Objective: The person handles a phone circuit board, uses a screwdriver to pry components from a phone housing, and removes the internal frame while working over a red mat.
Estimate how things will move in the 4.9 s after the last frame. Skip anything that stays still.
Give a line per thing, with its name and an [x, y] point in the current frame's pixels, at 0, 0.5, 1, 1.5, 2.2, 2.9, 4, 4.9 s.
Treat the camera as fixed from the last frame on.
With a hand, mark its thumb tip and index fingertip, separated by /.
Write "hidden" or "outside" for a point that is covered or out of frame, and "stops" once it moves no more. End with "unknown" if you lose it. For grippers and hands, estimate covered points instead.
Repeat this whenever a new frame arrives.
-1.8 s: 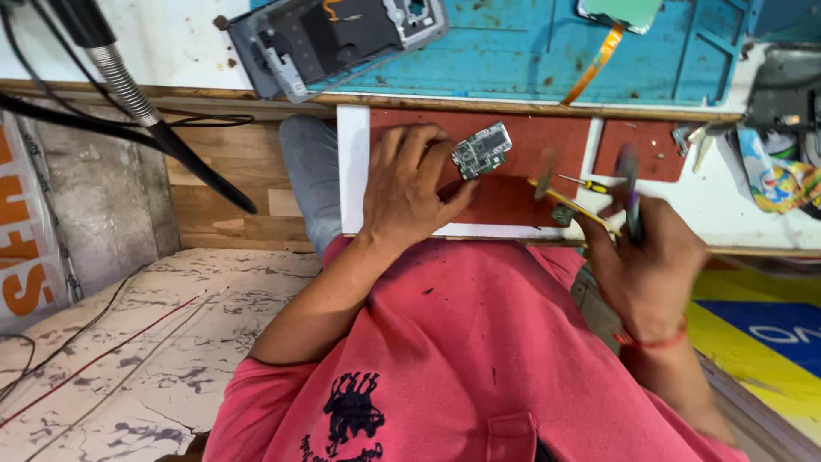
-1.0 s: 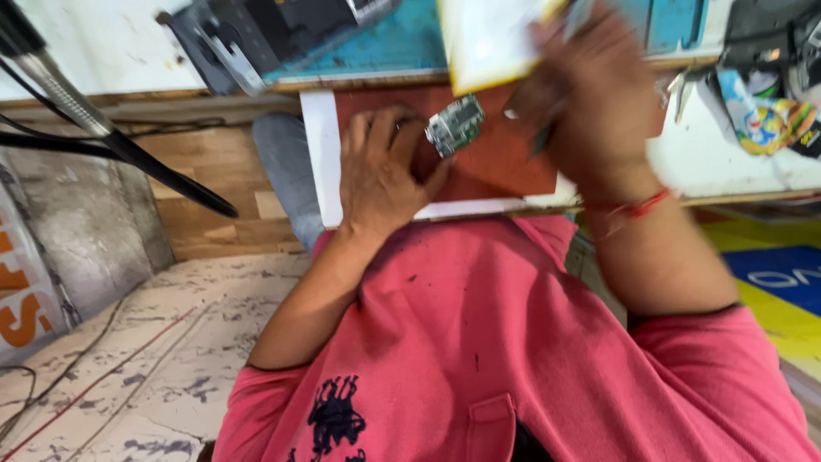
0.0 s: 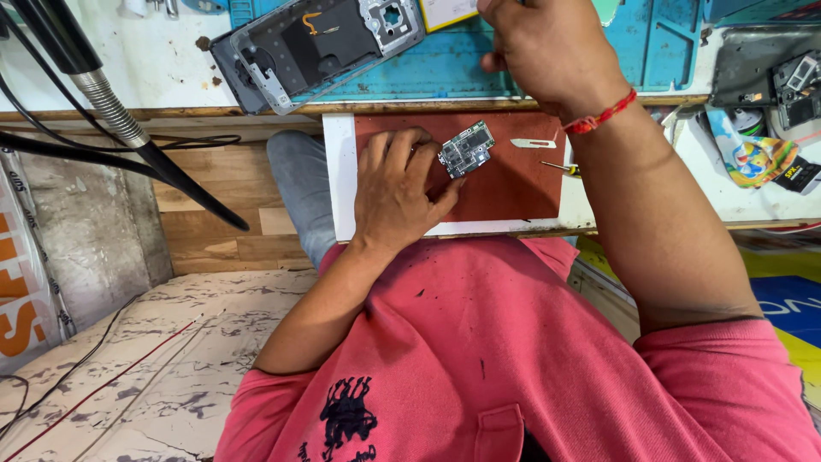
yellow-edged phone battery: [449, 12] outside stops
purple and green toothbrush: [532, 142] [505, 173] [491, 165] [510, 140] [503, 140] [476, 179] [472, 171] [482, 166]
right hand: outside/[480, 9] [519, 198]/[511, 149] [525, 196]/[497, 148] [531, 191]/[500, 143] [531, 190]/[507, 138] [516, 199]/[486, 155] [514, 202]/[482, 161] [517, 206]/[488, 162]

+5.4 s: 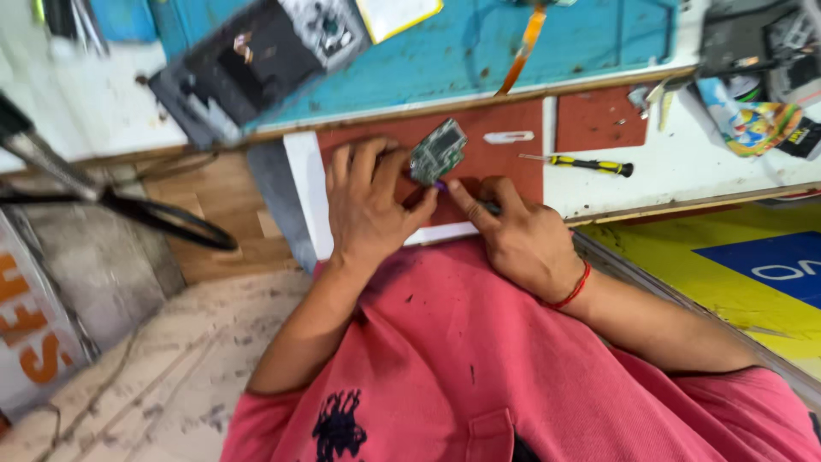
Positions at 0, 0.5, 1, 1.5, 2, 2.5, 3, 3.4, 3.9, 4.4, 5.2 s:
green phone circuit board: [437, 151] [438, 151] [439, 157] [437, 159] [441, 159] [436, 160] [438, 156] [436, 160] [438, 157] [441, 173] [456, 85]
purple and green toothbrush: [468, 198] [466, 184] [468, 178] [470, 180] [498, 146] [479, 150] [463, 180] [478, 147] [478, 181] [513, 179] [471, 121]
left hand: [429, 190]/[408, 156] [433, 186]/[410, 155] [435, 191]/[410, 159] [432, 194]/[409, 161] [436, 193]/[413, 162] [433, 190]/[406, 159] [432, 190]/[409, 159] [433, 187]/[410, 157] [429, 189]/[412, 158] [439, 199]/[414, 176] [446, 125]/[430, 81]
right hand: [497, 213]/[458, 171] [504, 197]/[465, 156] [512, 204]/[478, 157] [510, 206]/[465, 164] [516, 198]/[478, 150] [510, 205]/[464, 163] [506, 209]/[459, 177] [506, 194]/[462, 154] [519, 208]/[475, 167] [549, 216]/[512, 179] [521, 168]/[476, 119]

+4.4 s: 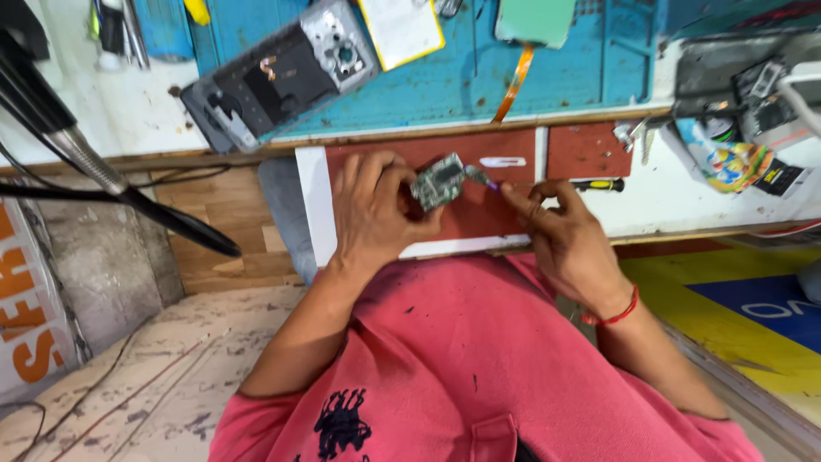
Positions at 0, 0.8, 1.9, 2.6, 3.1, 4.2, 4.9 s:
green phone circuit board: [437, 181] [453, 102] [582, 82] [587, 76] [588, 80] [581, 82] [590, 87]
purple and green toothbrush: [503, 190] [466, 134] [612, 101] [612, 98] [595, 114] [598, 134] [598, 112]
left hand: [434, 205]/[412, 182] [443, 136]/[429, 97] [560, 115]/[556, 53] [565, 105]/[563, 57] [566, 109]/[563, 58] [565, 113]/[563, 63] [567, 118]/[566, 67]
right hand: [536, 226]/[502, 189] [510, 179]/[470, 132] [618, 162]/[609, 104] [619, 160]/[608, 107] [610, 168]/[595, 118] [609, 174]/[606, 121] [605, 171]/[591, 117]

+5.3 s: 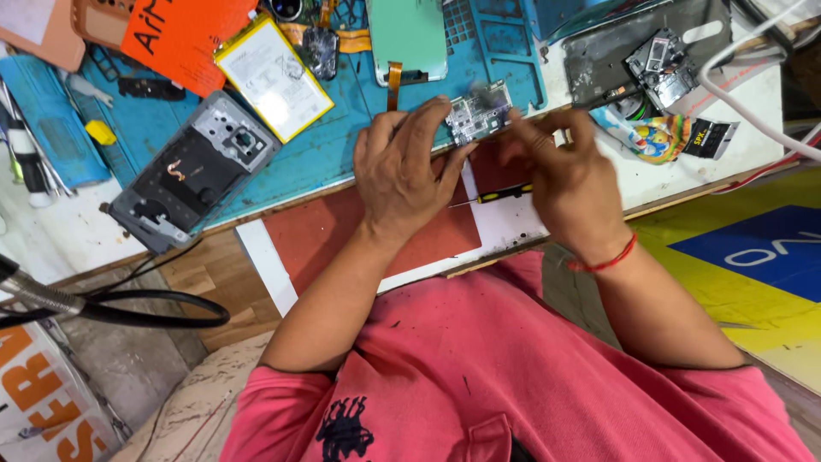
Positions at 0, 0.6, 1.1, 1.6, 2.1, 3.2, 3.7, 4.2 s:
purple and green toothbrush: [507, 118] [490, 155] [489, 152] [532, 120] [468, 151] [506, 121] [505, 118] [512, 113]
right hand: [538, 164]/[504, 122] [530, 196]/[496, 158] [536, 186]/[505, 150] [557, 164]/[541, 122] [528, 183]/[485, 145] [534, 159]/[507, 122] [530, 167]/[502, 124] [542, 176]/[502, 130]

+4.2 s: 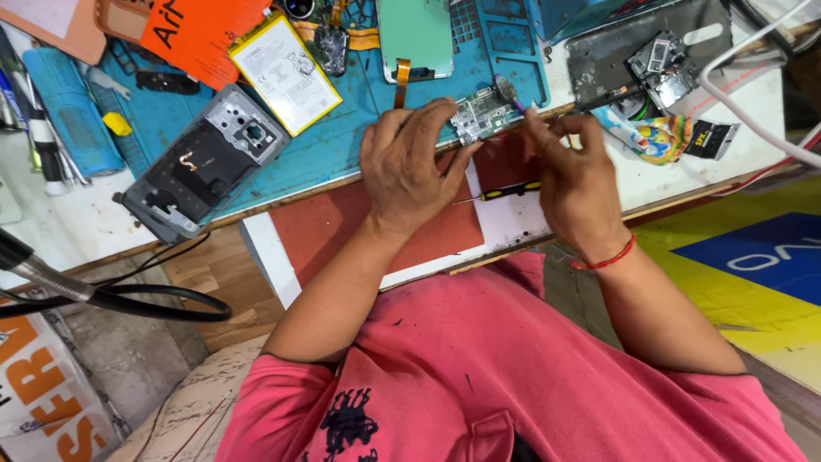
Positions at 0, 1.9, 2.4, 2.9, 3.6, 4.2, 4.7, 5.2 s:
green phone circuit board: [485, 114] [317, 165] stops
purple and green toothbrush: [525, 112] [549, 242] stops
blue rotary glue remover tool: [72, 112] [72, 112] [72, 112] [72, 112] hidden hidden hidden [81, 184]
yellow and black screwdriver: [508, 191] [508, 191] [508, 191] [508, 191] [508, 191] [489, 198] [527, 180] [533, 188]
left hand: [475, 143]/[452, 105] [338, 216]/[319, 205] [335, 234]/[316, 226] [334, 244]/[316, 238] [357, 283]/[313, 232] [301, 263]/[246, 239] unknown
right hand: [550, 175]/[514, 129] [617, 4]/outside unknown

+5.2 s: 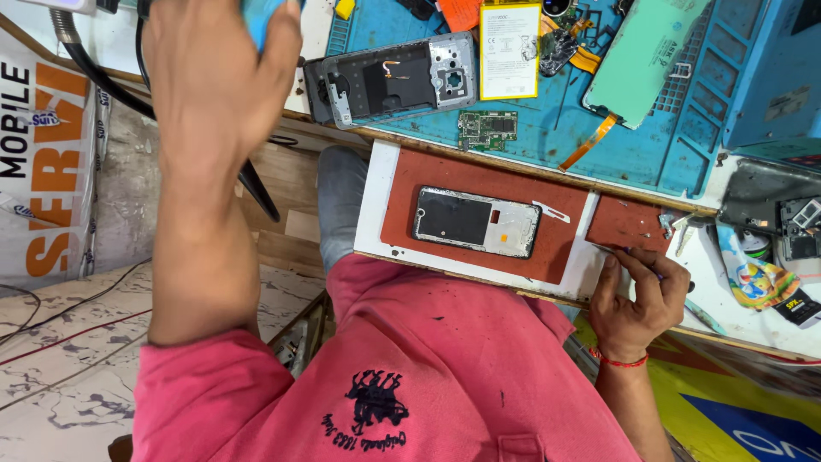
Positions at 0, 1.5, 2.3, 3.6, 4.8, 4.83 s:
blue rotary glue remover tool: [260, 18] [440, 304] [396, 316] [393, 306] [501, 321] [501, 321]
steel scalpel blade: [552, 212] [552, 212] [552, 212] [545, 208] [620, 239] [619, 238]
yellow and black screwdriver: [629, 255] [659, 270] stops
left hand: [293, 31]/outside [449, 332]/[437, 314] [403, 343]/[408, 314] [413, 303]/[424, 300] [522, 307]/[555, 266] [522, 307]/[555, 267]
right hand: [616, 256]/[621, 254] [551, 301]/[553, 298] [507, 324]/[497, 305] [561, 228]/[562, 220] [620, 245]/[634, 250] [617, 245]/[633, 250]

